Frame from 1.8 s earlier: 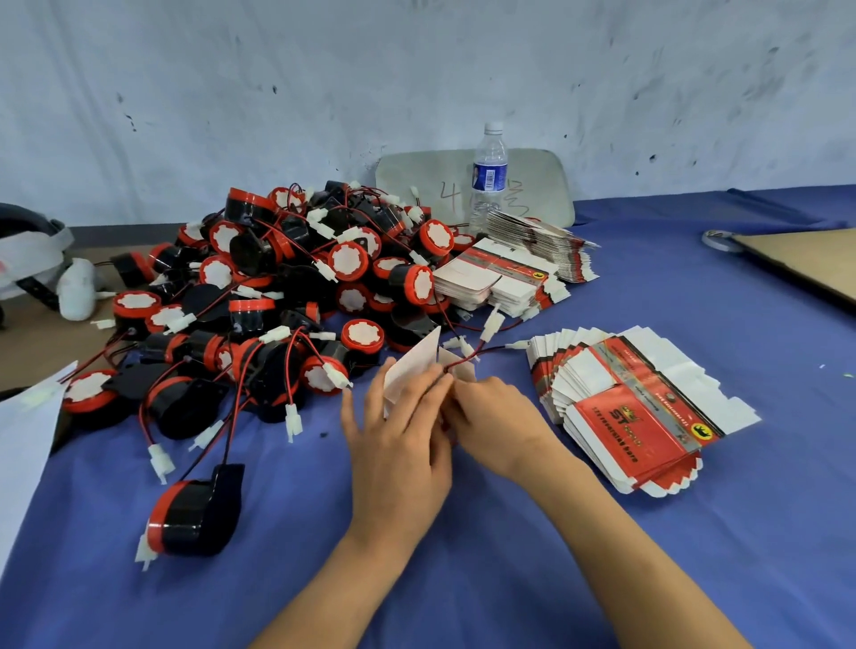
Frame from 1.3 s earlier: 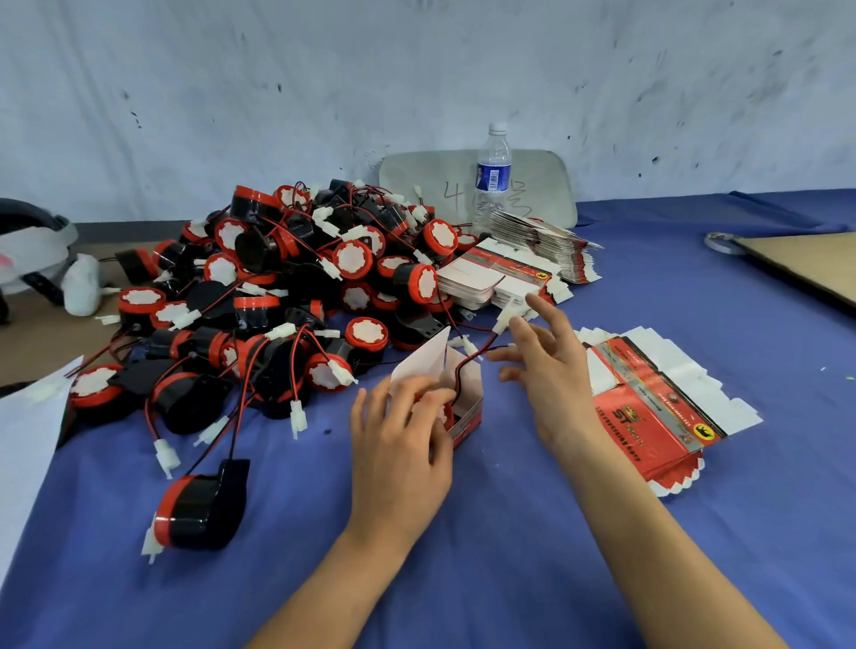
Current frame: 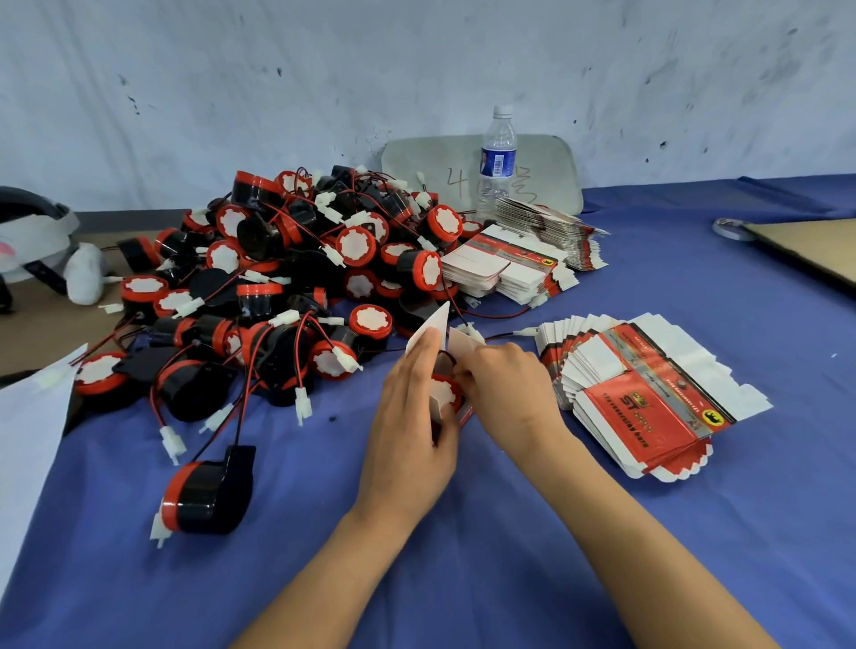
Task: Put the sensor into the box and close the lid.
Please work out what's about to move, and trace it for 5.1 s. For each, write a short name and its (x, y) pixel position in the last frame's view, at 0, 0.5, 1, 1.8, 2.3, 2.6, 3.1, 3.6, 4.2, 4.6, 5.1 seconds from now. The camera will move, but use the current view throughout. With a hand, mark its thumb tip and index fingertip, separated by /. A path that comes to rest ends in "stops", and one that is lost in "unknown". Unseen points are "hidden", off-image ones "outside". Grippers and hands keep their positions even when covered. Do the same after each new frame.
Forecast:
red and white packaging box: (444, 375) (438, 374) (432, 371) (443, 384) (436, 395) (433, 399) (436, 409) stops
red and black wired sensor: (443, 396) (435, 396) (433, 395) (433, 393) (426, 403) (420, 402) hidden hidden hidden hidden hidden
left hand: (443, 407)/(433, 330) (433, 395)/(423, 325) (432, 399)/(426, 329) (436, 390)/(415, 322) (409, 371)/(384, 313) (394, 363)/(357, 315) (425, 393)/(418, 328) (413, 409)/(439, 364) (418, 414)/(426, 380) (413, 417)/(418, 407) (412, 417)/(422, 402)
right hand: (471, 365)/(461, 371) (469, 374)/(445, 374) (448, 371)/(431, 354) (516, 317)/(504, 298) (445, 393)/(431, 347) (443, 393)/(435, 336) (440, 400)/(427, 387) (426, 411)/(415, 379) (442, 412)/(430, 379) (448, 428)/(431, 386) (450, 425)/(429, 387)

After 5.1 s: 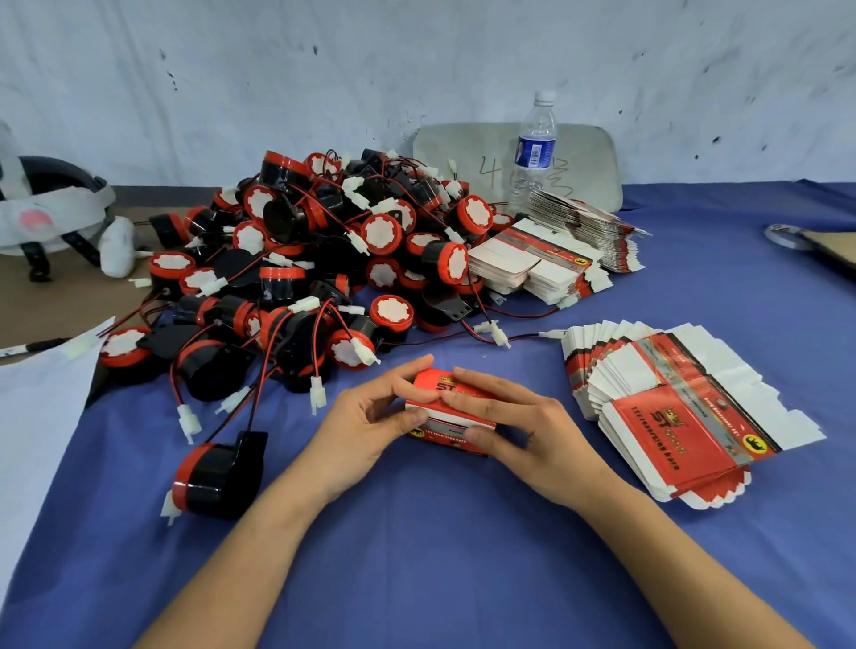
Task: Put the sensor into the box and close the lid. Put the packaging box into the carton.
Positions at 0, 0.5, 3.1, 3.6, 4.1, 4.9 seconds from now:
red and white packaging box: (702, 418) (702, 418) (702, 418) (693, 414) (680, 414) (476, 415)

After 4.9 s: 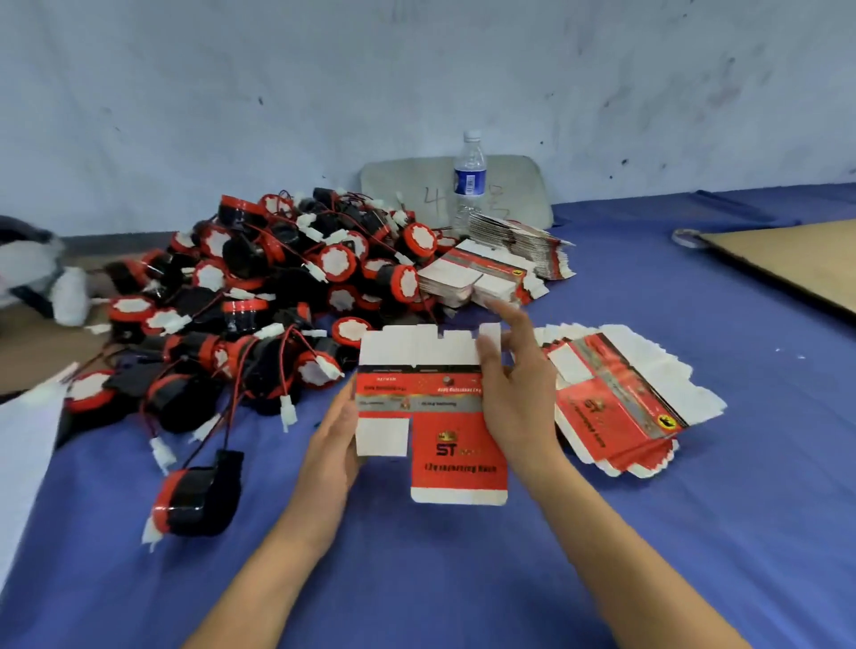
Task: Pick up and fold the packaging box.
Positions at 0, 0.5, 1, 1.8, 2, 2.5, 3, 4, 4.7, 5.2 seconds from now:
red and white packaging box: (431, 408) (417, 421) (403, 460) (430, 468) (410, 462) (395, 438) (416, 424) (419, 456) stops
left hand: (364, 403)/(381, 369) (346, 402)/(381, 383) (357, 404)/(403, 394) (414, 448)/(376, 374) (412, 436)/(328, 353) (361, 403)/(303, 349) (409, 438)/(364, 362) (420, 451)/(390, 396) (426, 459)/(382, 368) (432, 471)/(374, 362)
right hand: (480, 329)/(479, 295) (451, 348)/(492, 298) (416, 377)/(439, 332) (440, 361)/(381, 401) (441, 391)/(372, 412) (397, 412)/(388, 403) (392, 410)/(402, 356) (404, 402)/(392, 369) (402, 403)/(393, 400) (404, 412)/(371, 412)

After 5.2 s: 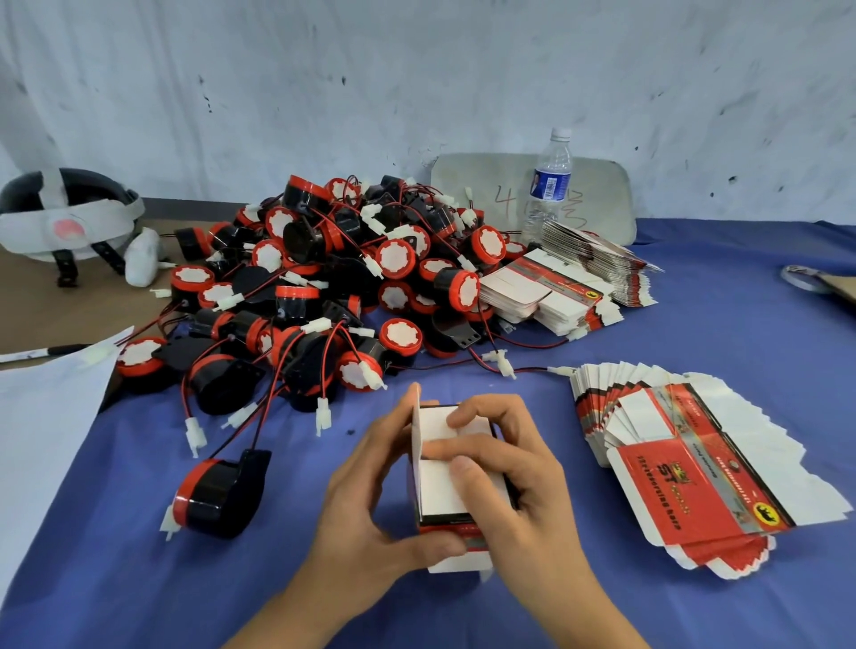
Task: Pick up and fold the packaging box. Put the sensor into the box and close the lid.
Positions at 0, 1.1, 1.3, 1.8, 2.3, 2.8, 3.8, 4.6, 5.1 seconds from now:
red and white packaging box: (457, 482) (444, 481) (443, 483) (442, 480) (444, 478) (489, 455) (443, 434) (450, 450) (458, 468)
red and black wired sensor: hidden hidden hidden hidden hidden hidden hidden (383, 464) (519, 562)
left hand: (474, 531)/(425, 388) (442, 503)/(445, 455) (442, 503)/(445, 457) (440, 507)/(446, 458) (445, 523)/(433, 420) (443, 504)/(419, 378) (329, 402)/(345, 414) (458, 532)/(480, 492) (515, 532)/(461, 402)
right hand: (451, 456)/(414, 450) (438, 462)/(434, 397) (449, 457)/(435, 397) (450, 458)/(435, 398) (474, 461)/(452, 391) (560, 390)/(486, 381) (502, 411)/(486, 422) (418, 474)/(402, 410) (617, 383)/(499, 367)

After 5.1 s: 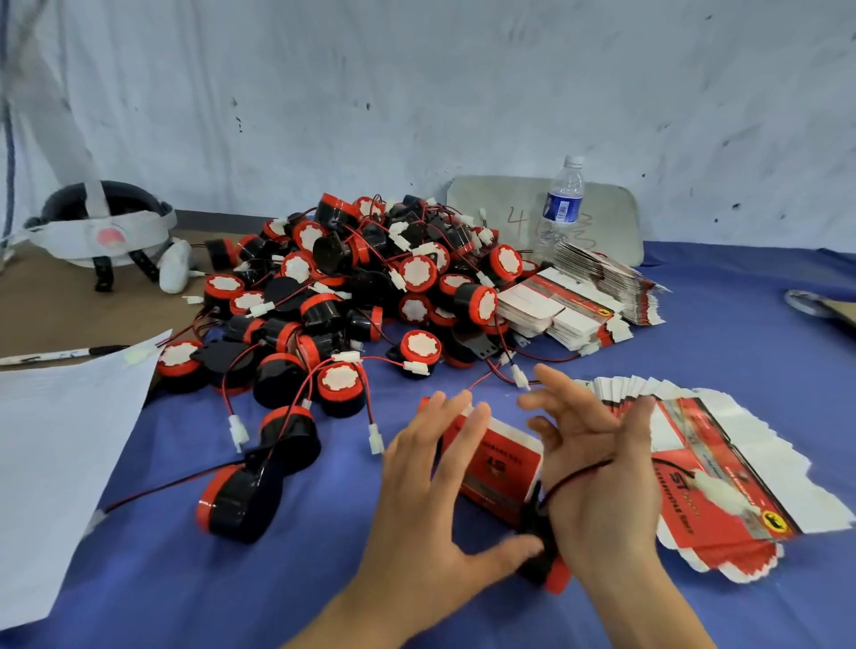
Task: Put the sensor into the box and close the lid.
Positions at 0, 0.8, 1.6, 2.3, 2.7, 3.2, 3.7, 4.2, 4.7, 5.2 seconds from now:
red and white packaging box: (495, 466) (495, 466) (506, 455) (506, 498) (503, 492) (508, 489) (499, 470) (487, 457) (482, 460) (474, 458)
red and black wired sensor: (546, 551) (591, 525) (554, 565) (505, 469) (502, 483) (505, 479) (484, 477) (471, 465) (472, 465) (462, 466)
left hand: (548, 518)/(491, 404) (504, 488)/(440, 377) (505, 480)/(496, 398) (468, 480)/(472, 396) (524, 515)/(489, 404) (513, 502)/(496, 411) (456, 486)/(453, 394) (454, 475)/(486, 448) (465, 465)/(462, 474) (459, 468)/(468, 408)
right hand: (636, 389)/(527, 372) (565, 391)/(540, 430) (539, 486)/(516, 474) (539, 421)/(521, 425) (522, 435)/(518, 439) (509, 456)/(493, 415) (520, 465)/(492, 425) (512, 424)/(529, 424) (519, 416)/(543, 396) (501, 424)/(520, 429)

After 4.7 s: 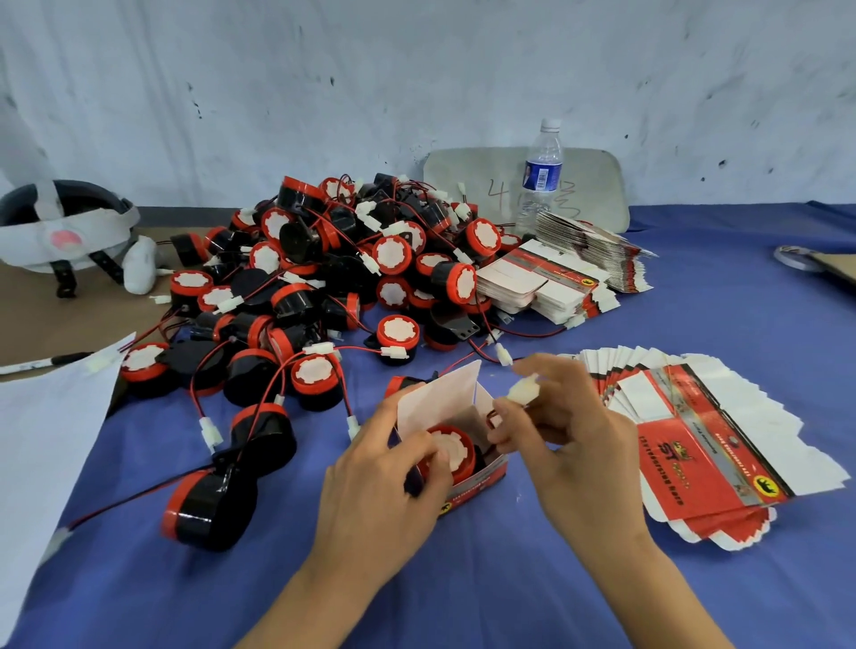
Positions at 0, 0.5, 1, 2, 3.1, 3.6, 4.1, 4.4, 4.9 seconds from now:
red and white packaging box: (455, 448) (451, 445) (449, 440) (446, 436) (441, 429) (447, 433) stops
left hand: (444, 453)/(442, 462) (440, 456)/(443, 394) (434, 459)/(444, 389) (443, 456)/(435, 384) (453, 457)/(437, 385) (445, 461)/(444, 387) (450, 456)/(441, 381) (446, 455)/(439, 381) (445, 453)/(434, 377)
right hand: (494, 399)/(516, 376) (476, 409)/(496, 412) (486, 411)/(483, 416) (467, 421)/(488, 414) (447, 462)/(455, 448) (453, 408)/(456, 392) (463, 409)/(466, 381) (473, 406)/(479, 390) (468, 422)/(444, 420)

